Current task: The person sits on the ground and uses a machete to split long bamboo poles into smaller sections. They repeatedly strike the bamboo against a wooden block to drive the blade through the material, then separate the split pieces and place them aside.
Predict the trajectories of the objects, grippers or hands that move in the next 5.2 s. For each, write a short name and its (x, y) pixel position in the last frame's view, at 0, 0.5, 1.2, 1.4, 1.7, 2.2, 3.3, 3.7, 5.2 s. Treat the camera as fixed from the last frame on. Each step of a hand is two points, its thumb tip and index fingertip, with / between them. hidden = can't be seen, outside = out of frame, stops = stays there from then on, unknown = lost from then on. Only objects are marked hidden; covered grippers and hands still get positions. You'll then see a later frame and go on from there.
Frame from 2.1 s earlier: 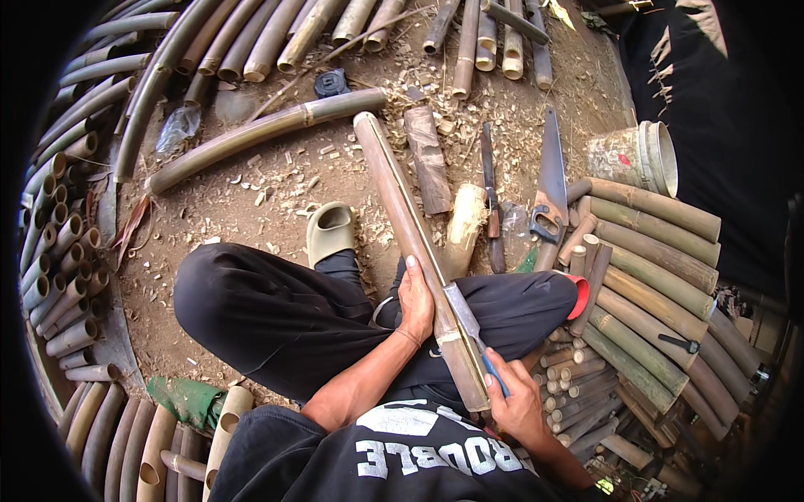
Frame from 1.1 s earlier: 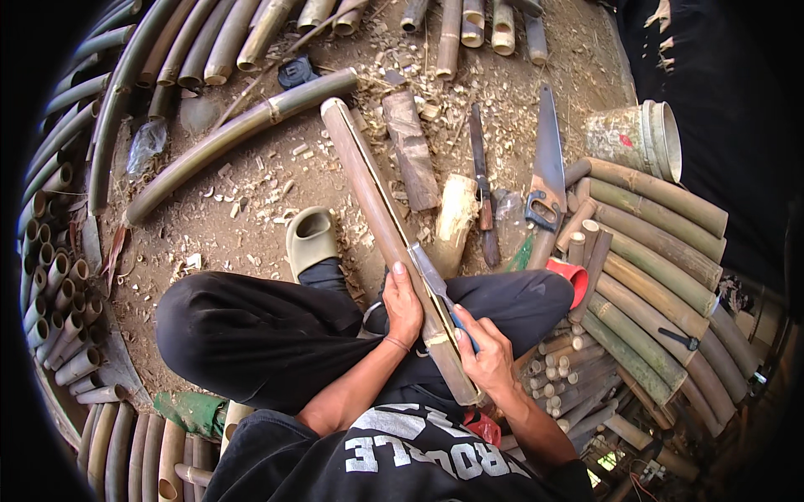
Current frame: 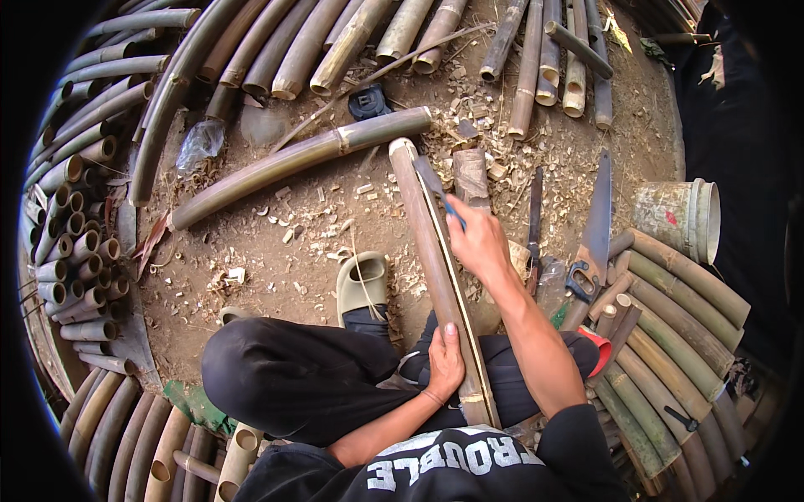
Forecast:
slotted bamboo tube: (445, 284) (445, 286) (448, 282) (447, 284) (454, 302) (451, 295) (448, 291) (452, 301) (446, 293)
blue-handled chisel: (442, 198) (440, 199) (436, 180) (461, 190) (487, 327) (464, 263) (434, 179) (502, 230) (461, 296)
left hand: (450, 324)/(455, 327) (451, 325)/(455, 326) (457, 326)/(457, 325) (450, 323)/(457, 323) (461, 321)/(459, 319) (459, 323)/(458, 319) (460, 324)/(456, 321) (430, 308)/(470, 320) (443, 310)/(461, 316)
right hand: (453, 218)/(453, 198) (449, 226)/(450, 203) (444, 195)/(444, 176) (473, 221)/(476, 193) (495, 359)/(500, 334) (474, 291)/(477, 268) (441, 198)/(443, 183) (515, 280)/(514, 253) (470, 330)/(473, 305)

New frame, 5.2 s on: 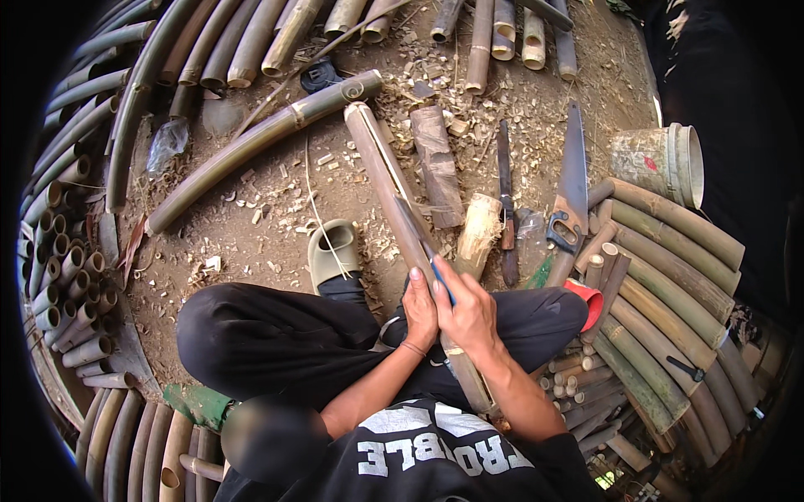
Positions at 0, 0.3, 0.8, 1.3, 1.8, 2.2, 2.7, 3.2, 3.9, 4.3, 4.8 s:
slotted bamboo tube: (416, 254) (411, 247) (414, 253) (418, 246) (423, 259) (421, 252) (419, 248) (418, 244) (411, 236) (426, 244) (612, 13)
blue-handled chisel: (427, 251) (416, 232) (379, 153) (440, 172) (468, 329) (450, 295) (407, 196) (385, 150) (374, 124) (515, 75) (512, 184)
left hand: (413, 270)/(436, 276) (420, 272)/(434, 271) (415, 271)/(432, 275) (399, 269)/(447, 277) (400, 266)/(442, 278) (399, 262)/(436, 278) (404, 262)/(428, 270) (404, 261)/(428, 273) (410, 255)/(422, 260) (427, 252)/(429, 255) (480, 195)/(474, 119)
right hand: (440, 286)/(441, 259) (423, 267)/(426, 241) (383, 170)/(388, 148) (459, 213)/(460, 188) (485, 364)/(484, 338) (464, 324)/(462, 299) (420, 220)/(419, 196) (392, 165)/(394, 150) (382, 135)/(386, 125) (517, 74)/(503, 47) unknown

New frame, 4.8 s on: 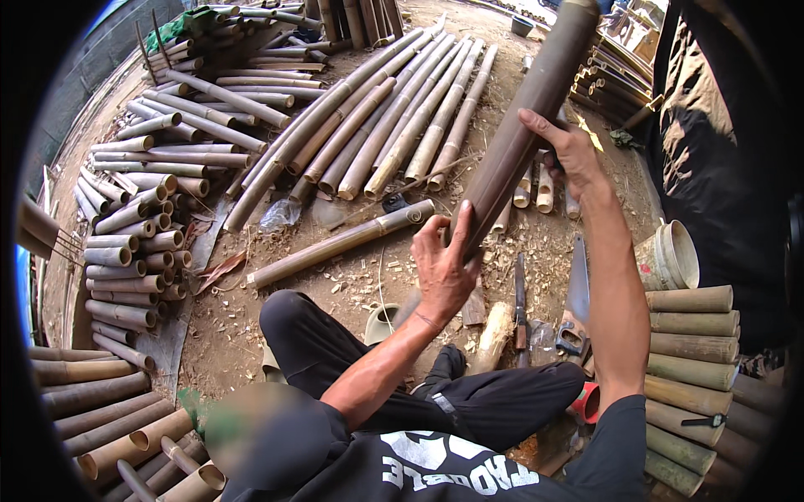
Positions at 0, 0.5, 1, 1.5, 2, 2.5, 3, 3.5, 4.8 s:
slotted bamboo tube: (509, 157) (457, 357) (444, 352) (446, 347) (437, 340) stops
blue-handled chisel: (501, 263) (495, 328) (470, 345) (463, 354) (446, 325) (434, 299) (429, 292) (438, 271) (435, 315)
left hand: (477, 255)/(463, 206) (417, 302)/(443, 315) (420, 322)/(447, 337) (428, 331)/(444, 347) (427, 329)/(440, 345) (430, 328)/(444, 344) (428, 329)/(441, 342) (419, 329)/(448, 340) (420, 324)/(445, 337)
right hand: (522, 122)/(528, 136) (508, 370)/(498, 345) (485, 378)/(484, 352) (473, 380)/(471, 360) (457, 348)/(454, 330) (446, 320)/(443, 302) (438, 308)/(436, 293) (449, 291)/(452, 287) (444, 333)/(442, 313)

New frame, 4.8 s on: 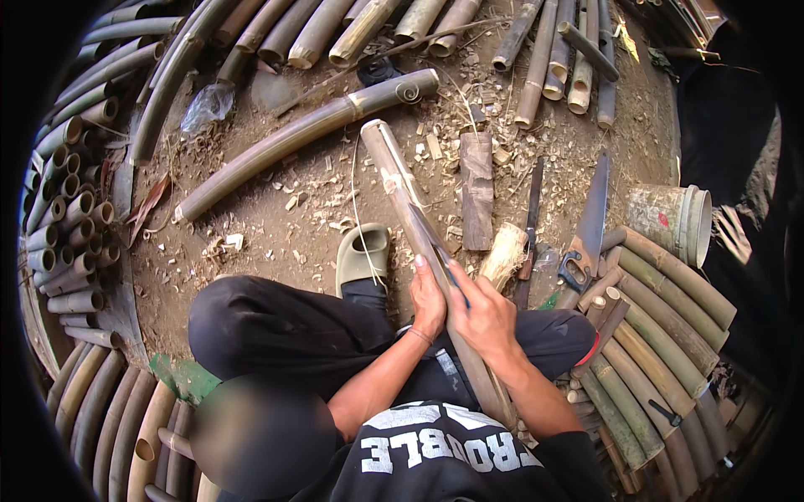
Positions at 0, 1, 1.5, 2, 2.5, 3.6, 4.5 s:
slotted bamboo tube: (436, 271) (439, 267) (445, 274) (446, 273) (444, 268) (446, 280) (367, 187)
blue-handled chisel: (442, 261) (459, 177) (490, 277) (480, 312) (451, 237) (506, 254) hidden
left hand: (416, 257)/(444, 266) (411, 249)/(449, 255) (419, 253)/(444, 259) (437, 253)/(436, 261) (440, 252)/(441, 260) (412, 249)/(447, 258) (331, 162)/(330, 167)
right hand: (454, 290)/(453, 262) (464, 223)/(471, 190) (492, 321)/(501, 290) (489, 351)/(492, 324) (461, 262)/(463, 239) (528, 283)/(526, 252) (490, 333)/(496, 330)

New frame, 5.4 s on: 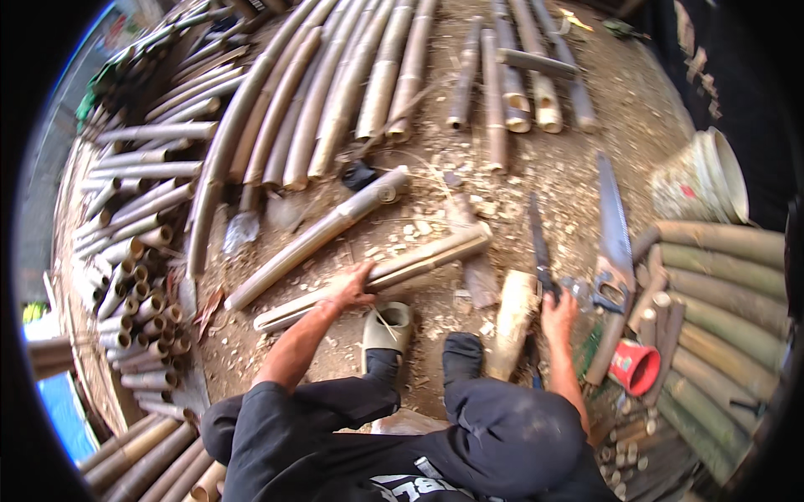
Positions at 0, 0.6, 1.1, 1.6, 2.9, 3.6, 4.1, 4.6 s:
long thin bamboo strip: (371, 148) (376, 134) (321, 139) (346, 231) (354, 269) (348, 278) (492, 127) (575, 145)
pale wooden mallet: (510, 324) (517, 326) (583, 346) (582, 360) stops
machete: (540, 248) (540, 248) (540, 248) (547, 305) (541, 321) (531, 312) (565, 322) (612, 325)
left hand: (374, 297)/(371, 264) (329, 195)/(329, 195) (343, 152)/(332, 142) (432, 248)/(421, 247) (434, 272)/(423, 270) (426, 274)/(413, 271) (493, 219)/(493, 211) (510, 230)/(508, 226)
right hand: (547, 296)/(563, 286) (497, 352)/(539, 326) (560, 317)/(589, 299) (529, 342)/(539, 332) (522, 364)/(527, 362) (521, 361)/(527, 357) (545, 359)/(545, 359) (585, 376)/(610, 345)

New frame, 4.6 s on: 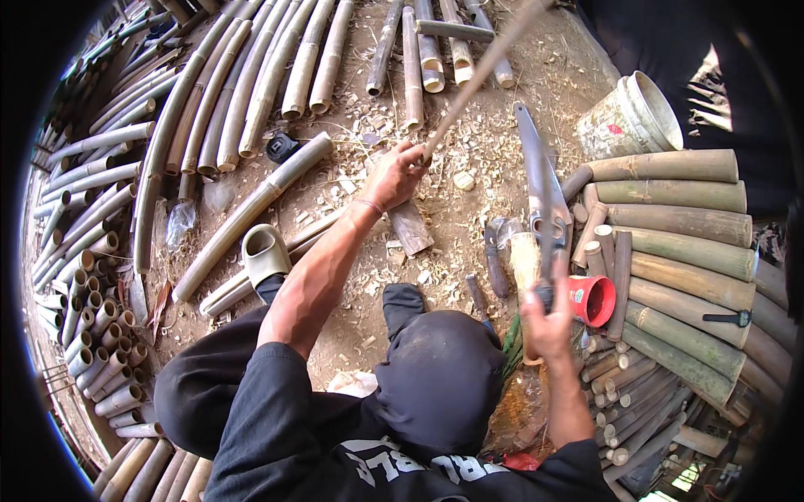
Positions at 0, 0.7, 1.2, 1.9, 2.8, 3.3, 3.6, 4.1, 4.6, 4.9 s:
slotted bamboo tube: (299, 245) (299, 245) (299, 245) (299, 245) (205, 120) (274, 112) (293, 118) (283, 137) (293, 132) (290, 129)
long thin bamboo strip: (477, 78) (558, 104) (550, 106) (549, 129) (473, 145) stops
machete: (543, 232) hidden hidden (760, 212) (459, 266) stops
hand saw: (541, 176) (541, 176) (541, 176) (541, 176) (551, 182) (571, 247) (510, 279) (431, 212) (426, 204) (435, 220)
left hand: (425, 167)/(424, 163) (426, 174)/(426, 174) (420, 171)/(421, 175) (421, 182)/(423, 166) (244, 98)/(222, 109) (331, 132)/(311, 124) (336, 130)/(324, 116) (309, 141)/(295, 127) (316, 137)/(294, 122) (318, 136)/(297, 119)
right hand: (530, 295)/(549, 261) (756, 265)/(777, 208) (740, 277)/(774, 221) (683, 294)/(721, 260) (543, 242)/(540, 224) (577, 290)/(570, 280) (506, 361)/(524, 334) (457, 291)/(459, 257) (457, 288)/(458, 255) (467, 309)/(471, 276)

